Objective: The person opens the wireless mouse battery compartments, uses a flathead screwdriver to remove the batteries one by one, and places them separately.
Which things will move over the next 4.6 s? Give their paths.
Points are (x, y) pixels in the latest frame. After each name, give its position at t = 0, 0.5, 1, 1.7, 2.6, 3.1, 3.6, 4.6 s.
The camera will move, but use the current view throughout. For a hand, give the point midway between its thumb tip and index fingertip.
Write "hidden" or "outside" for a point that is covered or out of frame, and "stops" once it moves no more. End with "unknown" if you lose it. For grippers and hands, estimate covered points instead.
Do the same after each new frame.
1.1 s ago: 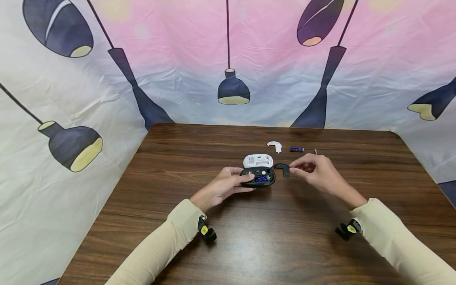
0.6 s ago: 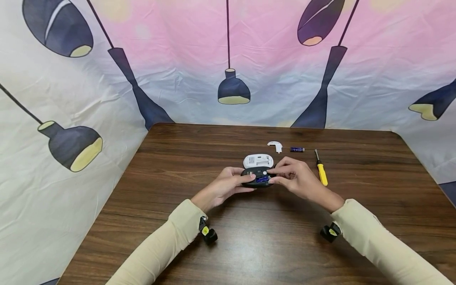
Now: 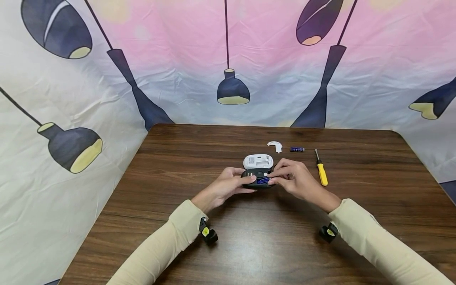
blue battery: (263, 180) (264, 181) (269, 179) (294, 169) (302, 174) stops
right hand: (263, 181) (264, 180) (269, 177) (296, 168) (305, 174) stops

